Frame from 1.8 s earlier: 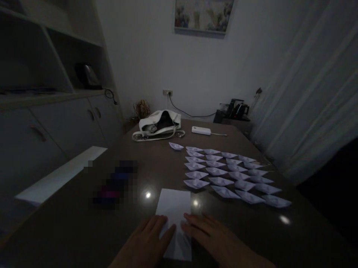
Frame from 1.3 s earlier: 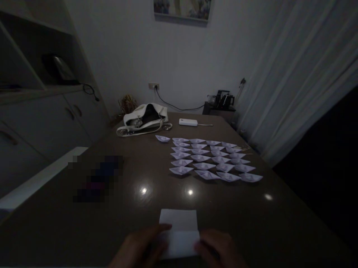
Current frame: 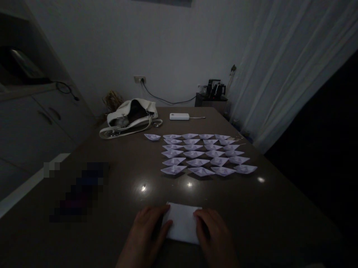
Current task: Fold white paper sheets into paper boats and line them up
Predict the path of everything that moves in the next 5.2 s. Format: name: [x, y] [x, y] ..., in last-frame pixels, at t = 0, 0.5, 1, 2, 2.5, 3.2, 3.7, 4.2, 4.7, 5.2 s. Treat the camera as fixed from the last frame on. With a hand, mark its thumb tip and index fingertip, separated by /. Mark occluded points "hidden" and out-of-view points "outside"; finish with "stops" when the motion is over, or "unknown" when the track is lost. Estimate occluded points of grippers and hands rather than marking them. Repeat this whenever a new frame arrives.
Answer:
white paper sheet: [183, 223] [183, 221] [184, 220] [185, 217] [186, 220] [178, 219] [178, 219] [182, 248] [173, 241] [171, 240]
left hand: [168, 223]/[170, 208] [169, 218]/[172, 206] [169, 214]/[172, 202] [175, 227]/[181, 231] [175, 231]/[181, 227] [167, 230]/[178, 222] [155, 232]/[166, 219] [166, 246]/[173, 250] [168, 219]/[164, 220] unknown
right hand: [202, 218]/[193, 218] [203, 216]/[193, 213] [204, 214]/[195, 212] [196, 242]/[180, 235] unknown

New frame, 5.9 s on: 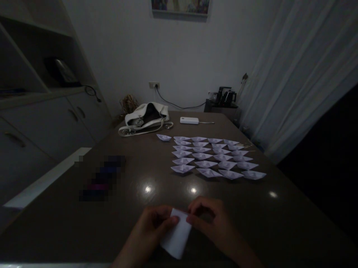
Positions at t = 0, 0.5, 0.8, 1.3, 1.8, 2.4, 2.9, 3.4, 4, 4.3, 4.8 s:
white paper sheet: [177, 233] [172, 243] [175, 233] [175, 221] [175, 216] [175, 216] [178, 229] [187, 215] [184, 221] [183, 216] [178, 217]
left hand: [181, 217]/[179, 222] [179, 229]/[177, 231] [179, 217]/[178, 219] [178, 206]/[181, 202] [177, 201]/[179, 196] [175, 203]/[175, 199] [166, 213]/[181, 195] [196, 230]/[191, 199] [178, 206]/[183, 199] [173, 209]/[181, 195] [171, 210]/[181, 206]
right hand: [185, 216]/[189, 218] [186, 248]/[192, 239] [186, 218]/[190, 215] [184, 201]/[187, 209] [182, 206]/[185, 224] [181, 216]/[180, 234] [190, 230]/[185, 246] [190, 211]/[193, 206] [197, 208]/[192, 209] [196, 209]/[188, 211] [183, 219]/[178, 205]

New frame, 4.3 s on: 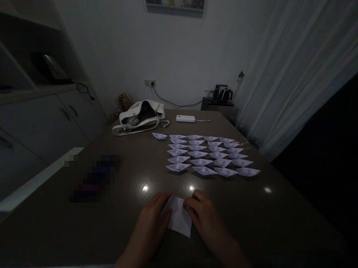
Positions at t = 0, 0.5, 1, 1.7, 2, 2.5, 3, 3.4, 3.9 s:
white paper sheet: [178, 215] [174, 217] [174, 216] [174, 217] [173, 216] [170, 217] [169, 217] [170, 217] [178, 218]
left hand: [168, 209]/[176, 194] [166, 210]/[176, 205] [166, 218]/[180, 210] [167, 219]/[182, 213] [168, 219]/[182, 213] [164, 210]/[172, 210] [162, 209]/[171, 206] [154, 214]/[171, 205] [163, 228]/[176, 217]
right hand: [192, 208]/[183, 210] [178, 218]/[173, 204] [178, 217]/[173, 201] [180, 217]/[172, 200] [179, 218]/[172, 200] [173, 213]/[171, 201] [173, 212]/[171, 200] [175, 212]/[175, 197] [181, 207]/[187, 193]

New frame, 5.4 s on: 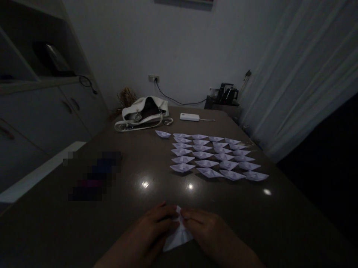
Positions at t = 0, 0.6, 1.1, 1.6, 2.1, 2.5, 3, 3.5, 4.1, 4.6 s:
white paper sheet: [178, 230] [181, 229] [184, 226] [185, 226] [181, 226] [180, 226] [180, 227] [182, 226] [181, 221] [182, 237]
left hand: [163, 234]/[183, 224] [166, 235]/[187, 232] [167, 233]/[186, 232] [170, 238]/[185, 231] [173, 236]/[183, 235] [171, 231]/[180, 231] [170, 219]/[179, 225] [162, 243]/[177, 232] [168, 228]/[174, 220] [165, 233]/[175, 240]
right hand: [185, 225]/[176, 222] [187, 226]/[177, 221] [181, 205]/[184, 205] [200, 224]/[204, 222] [190, 247]/[182, 229] [189, 231]/[184, 230] [185, 220]/[184, 222] [200, 228]/[192, 226] [193, 225]/[187, 215] [190, 232]/[188, 235]

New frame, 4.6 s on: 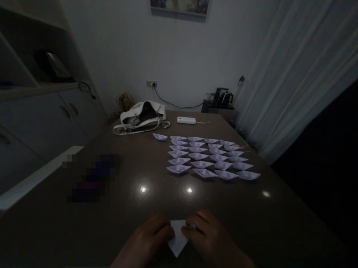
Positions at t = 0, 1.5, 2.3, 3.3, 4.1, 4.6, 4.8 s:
white paper sheet: [178, 235] [179, 219] [173, 228] [175, 231] [175, 235] [178, 235] [182, 227]
left hand: [161, 232]/[172, 238] [167, 221]/[172, 222] [172, 218]/[176, 214] [175, 222]/[178, 228] [175, 223]/[174, 239] [172, 230]/[171, 247] [171, 234]/[170, 254]
right hand: [186, 230]/[184, 233] [184, 215]/[182, 216] [180, 228]/[178, 207] [181, 224]/[179, 207] [179, 215]/[179, 219] [182, 219]/[182, 221] [189, 211]/[188, 214]

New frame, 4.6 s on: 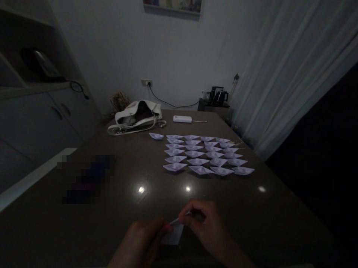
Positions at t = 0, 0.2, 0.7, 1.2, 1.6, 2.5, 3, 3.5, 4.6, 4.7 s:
white paper sheet: [175, 231] [179, 223] [180, 239] [178, 229] [176, 225] [177, 217] [171, 218] [174, 213] stops
left hand: [169, 227]/[169, 243] [168, 231]/[167, 249] [179, 243]/[187, 227] [175, 237]/[183, 217] [177, 228]/[185, 207] [168, 224]/[181, 204] [167, 214]/[171, 214] [174, 217]/[175, 207] [171, 221]/[170, 230] [171, 221]/[170, 232]
right hand: [178, 216]/[179, 218] [185, 208]/[184, 210] [185, 215]/[184, 220] [176, 233]/[183, 209] [174, 221]/[178, 215] [182, 224]/[175, 209] [182, 220]/[173, 215] [184, 216]/[170, 218] [179, 220]/[175, 219] [177, 221]/[175, 217]

